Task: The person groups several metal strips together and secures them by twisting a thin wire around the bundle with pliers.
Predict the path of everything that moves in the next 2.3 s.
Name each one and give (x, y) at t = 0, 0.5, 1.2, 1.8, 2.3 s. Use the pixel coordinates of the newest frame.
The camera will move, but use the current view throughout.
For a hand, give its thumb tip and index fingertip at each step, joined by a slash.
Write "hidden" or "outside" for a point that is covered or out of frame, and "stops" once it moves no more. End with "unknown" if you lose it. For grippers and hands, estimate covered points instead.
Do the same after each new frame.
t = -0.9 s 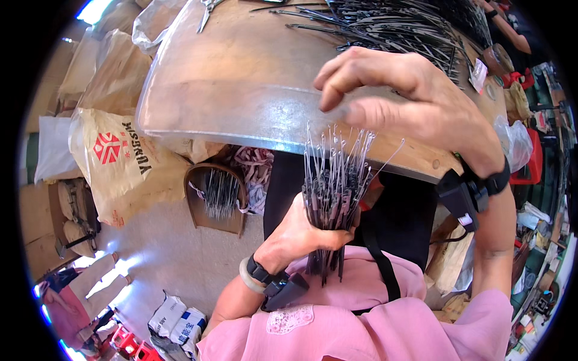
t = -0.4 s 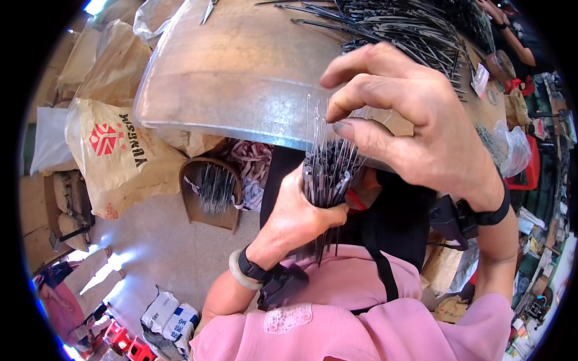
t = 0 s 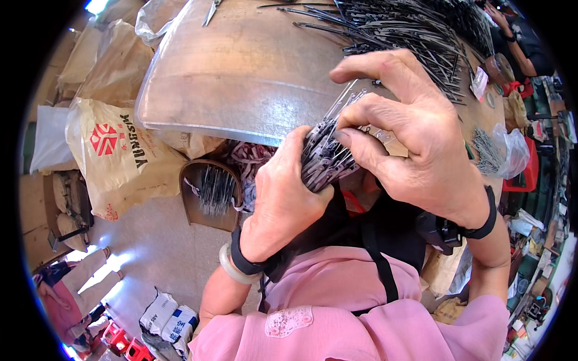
bundle of black metal strips: (322, 161) (314, 163) (312, 166) (315, 166) (316, 171)
left hand: (324, 179)/(311, 131) (310, 178)/(304, 134) (305, 178)/(302, 136) (300, 173)/(304, 132) (300, 175)/(309, 140)
right hand: (364, 130)/(357, 119) (364, 153)/(354, 144) (376, 153)/(372, 144) (370, 176)/(364, 161) (369, 169)/(372, 166)

